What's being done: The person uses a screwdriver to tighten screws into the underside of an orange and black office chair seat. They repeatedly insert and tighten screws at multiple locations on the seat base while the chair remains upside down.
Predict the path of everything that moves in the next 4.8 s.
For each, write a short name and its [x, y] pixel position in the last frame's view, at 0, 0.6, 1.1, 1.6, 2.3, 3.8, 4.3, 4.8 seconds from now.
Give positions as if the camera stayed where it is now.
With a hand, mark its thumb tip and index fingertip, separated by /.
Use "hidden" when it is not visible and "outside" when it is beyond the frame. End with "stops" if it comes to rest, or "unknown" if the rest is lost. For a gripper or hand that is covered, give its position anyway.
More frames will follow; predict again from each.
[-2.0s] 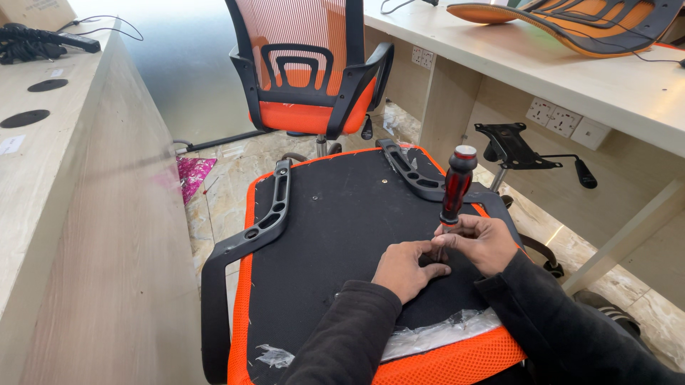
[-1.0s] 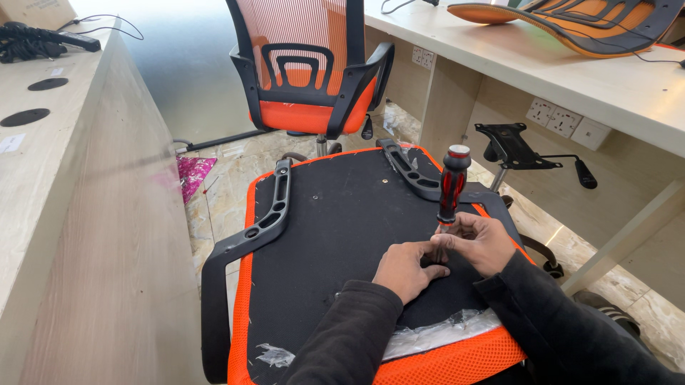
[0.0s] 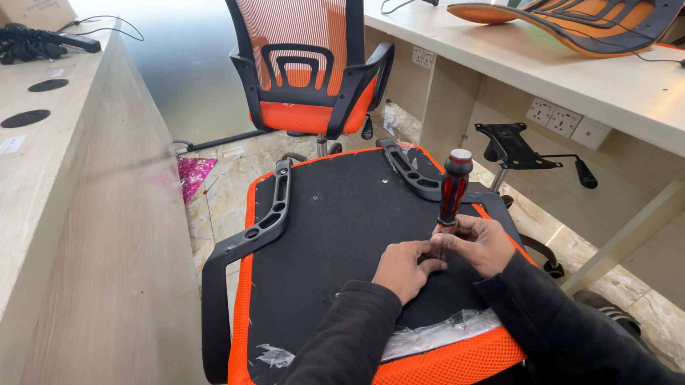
red and black screwdriver: [449, 206] [449, 210] [450, 211] [452, 206] [453, 206] [452, 208] [456, 215] [341, 222]
left hand: [443, 265]/[443, 258] [441, 266]/[441, 258] [443, 267]/[442, 259] [442, 263]/[445, 258] [440, 267]/[442, 263] [442, 269]/[444, 262] [337, 284]/[334, 267] [335, 305]/[331, 284]
right hand: [441, 241]/[437, 235] [441, 243]/[438, 236] [439, 244]/[439, 235] [440, 243]/[440, 237] [443, 238]/[437, 236] [447, 225]/[437, 214] [452, 229]/[441, 220] [340, 236]/[329, 233]

